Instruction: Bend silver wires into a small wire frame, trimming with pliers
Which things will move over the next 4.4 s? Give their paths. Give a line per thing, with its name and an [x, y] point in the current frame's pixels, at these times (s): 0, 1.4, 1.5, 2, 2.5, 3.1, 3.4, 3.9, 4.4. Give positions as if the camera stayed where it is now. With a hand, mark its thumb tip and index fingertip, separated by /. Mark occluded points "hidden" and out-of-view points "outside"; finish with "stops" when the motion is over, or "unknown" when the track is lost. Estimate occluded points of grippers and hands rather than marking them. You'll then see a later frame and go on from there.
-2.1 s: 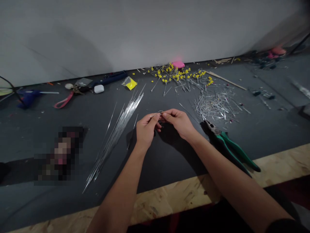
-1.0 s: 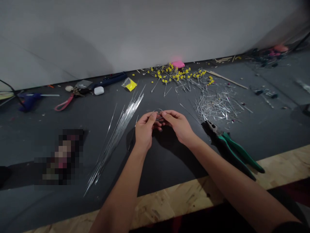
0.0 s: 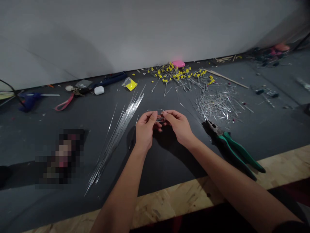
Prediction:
left hand: [157, 113]/[157, 113] [158, 114]/[157, 115] [158, 114]/[157, 115] [162, 117]/[162, 117] [163, 118]/[164, 120] [159, 116]/[158, 118] [159, 117]/[158, 119] [159, 116]/[158, 119] [162, 117]/[162, 119]
right hand: [164, 113]/[162, 114] [164, 113]/[162, 114] [165, 113]/[162, 114] [164, 115]/[167, 118] [165, 119]/[169, 121] [162, 120]/[164, 119] [162, 122]/[163, 120] [164, 120]/[164, 120] [163, 118]/[168, 120]

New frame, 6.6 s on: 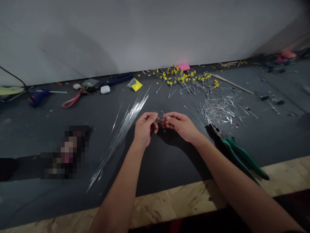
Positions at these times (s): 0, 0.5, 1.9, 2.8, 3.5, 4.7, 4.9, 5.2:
small silver wire frame: [160, 119] [160, 118] [162, 120] [160, 121] [161, 126] [163, 127] stops
left hand: [158, 115]/[157, 117] [158, 114]/[157, 116] [159, 116]/[159, 118] [158, 116]/[158, 118] [162, 120]/[161, 122] [164, 123]/[163, 128] stops
right hand: [167, 118]/[164, 117] [166, 118]/[164, 116] [167, 118]/[165, 120] [166, 121]/[164, 119] [163, 124]/[163, 123] [167, 128]/[164, 123] stops

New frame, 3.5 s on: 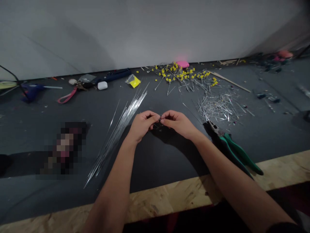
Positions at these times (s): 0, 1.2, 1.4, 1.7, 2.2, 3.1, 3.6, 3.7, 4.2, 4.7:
small silver wire frame: [159, 122] [161, 124] [161, 125] [162, 125] [165, 124] [161, 118] [162, 118] [162, 118] [161, 117] [162, 116]
left hand: [160, 116]/[160, 119] [162, 120]/[161, 124] [162, 121]/[161, 125] [162, 121]/[162, 125] [164, 122]/[165, 125] [158, 113]/[158, 117] [160, 115]/[160, 117] [160, 114]/[160, 117] [157, 113]/[157, 114] [160, 114]/[160, 113]
right hand: [161, 121]/[161, 120] [165, 125]/[162, 120] [165, 126]/[162, 121] [167, 126]/[163, 121] [167, 126]/[163, 122] [165, 117]/[164, 120] [163, 118]/[166, 122] [163, 118]/[166, 122] [163, 115]/[165, 119] [166, 112]/[166, 114]

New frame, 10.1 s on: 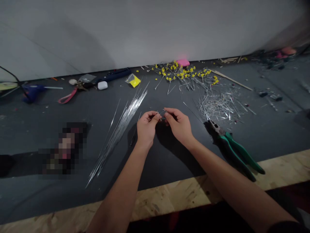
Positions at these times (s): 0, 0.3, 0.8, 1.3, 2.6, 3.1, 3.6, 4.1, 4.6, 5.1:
left hand: [160, 115]/[158, 114] [161, 115]/[158, 114] [161, 115]/[158, 114] [161, 115]/[158, 114] [164, 116]/[162, 115] [162, 113]/[158, 115] [160, 113]/[158, 115] [162, 117]/[161, 115] [163, 120]/[164, 119] [165, 120]/[164, 117]

